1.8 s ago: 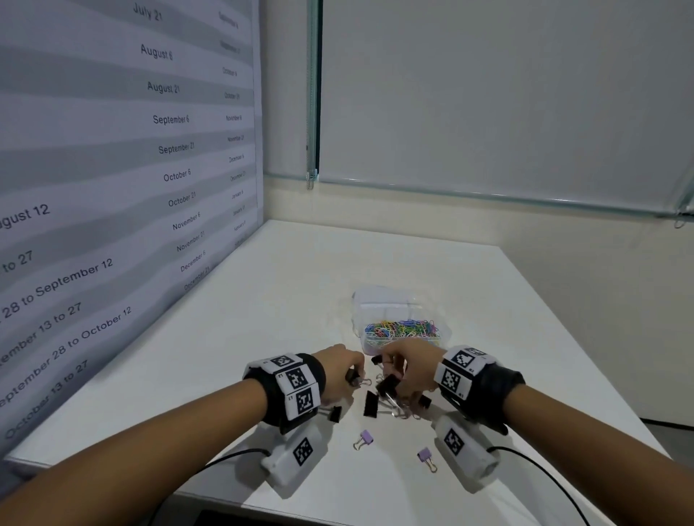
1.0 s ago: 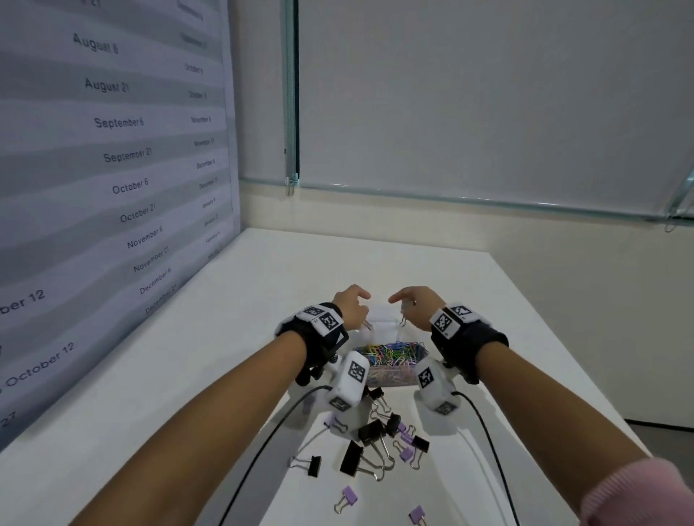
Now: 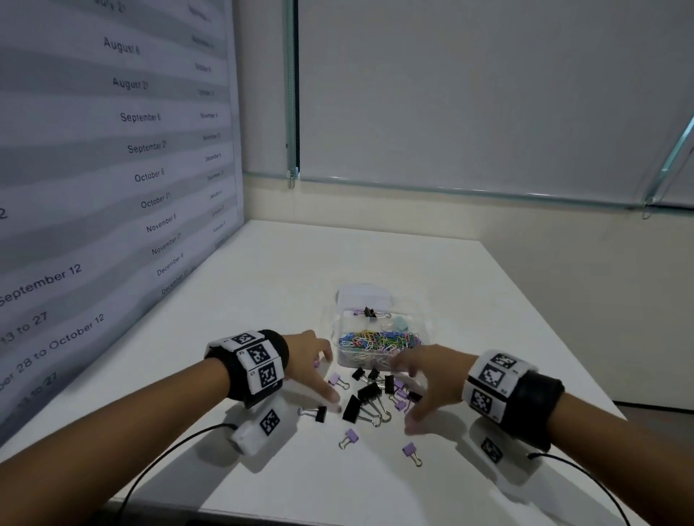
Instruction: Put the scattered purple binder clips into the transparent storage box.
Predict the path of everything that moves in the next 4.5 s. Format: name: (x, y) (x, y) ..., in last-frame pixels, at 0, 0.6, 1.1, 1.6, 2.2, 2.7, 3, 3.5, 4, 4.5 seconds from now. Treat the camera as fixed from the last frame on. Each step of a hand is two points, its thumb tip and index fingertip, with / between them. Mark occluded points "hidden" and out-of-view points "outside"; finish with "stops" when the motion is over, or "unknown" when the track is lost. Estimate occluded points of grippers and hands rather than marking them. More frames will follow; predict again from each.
black binder clip: (319, 414) (319, 414) (319, 414) (319, 414) (319, 414) (319, 414) (325, 428) hidden hidden hidden
large black binder clip: (369, 393) (375, 396) (390, 362) (404, 285) hidden hidden hidden hidden hidden hidden
black binder clip: (389, 384) (389, 384) (389, 384) (389, 384) (389, 384) (389, 384) (389, 384) (381, 395) (375, 403) (372, 404)
black binder clip: (414, 398) (414, 398) (414, 398) (414, 398) (414, 398) (414, 398) (423, 432) hidden hidden hidden
left hand: (340, 399)/(329, 361) (355, 426)/(353, 394) (342, 391)/(340, 393) (340, 352)/(342, 367) (364, 293)/(366, 289) (327, 360)/(323, 355) (327, 445)/(341, 393) (365, 429)/(364, 400) (358, 410)/(348, 403) (356, 370)/(354, 369)
right hand: (407, 421)/(392, 370) (377, 424)/(366, 393) (391, 377)/(388, 374) (401, 296)/(396, 294) (391, 304)/(390, 311) (410, 405)/(397, 376) (416, 464)/(392, 402) (379, 428)/(378, 409) (394, 398)/(396, 396) (406, 293)/(409, 289)

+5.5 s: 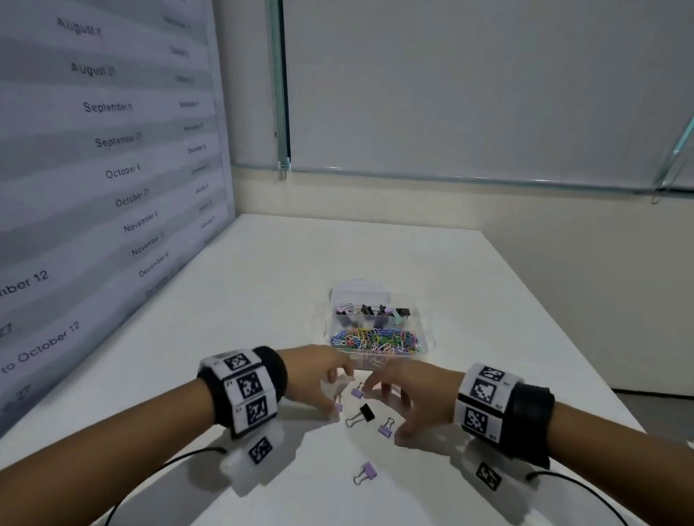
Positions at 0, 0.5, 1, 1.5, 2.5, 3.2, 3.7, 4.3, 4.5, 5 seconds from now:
purple binder clip: (367, 472) (367, 472) (367, 472) (367, 472) (367, 472) (367, 472) (357, 507) (369, 500) (364, 504) hidden
purple binder clip: (386, 428) (390, 433) (413, 415) (413, 415) (390, 420) hidden hidden hidden hidden hidden
purple binder clip: (338, 406) (349, 417) (329, 413) (308, 408) hidden hidden (252, 418) (247, 423) (248, 421) hidden
black binder clip: (365, 413) (394, 421) hidden hidden hidden hidden hidden hidden hidden hidden
left hand: (339, 410)/(351, 376) (347, 414)/(353, 408) (350, 416)/(349, 413) (330, 377)/(323, 390) (295, 414)/(286, 408) (274, 425)/(268, 414) (258, 432)/(254, 418) (242, 436)/(251, 420) (250, 436)/(245, 422) (299, 383)/(304, 405)
right hand: (393, 433)/(363, 391) (403, 440)/(386, 430) (398, 358)/(398, 348) (406, 335)/(408, 342) (386, 430)/(392, 421) (370, 421)/(366, 446) (369, 476)/(359, 449) (380, 462)/(375, 450) (380, 458)/(372, 450) (383, 408)/(375, 426)

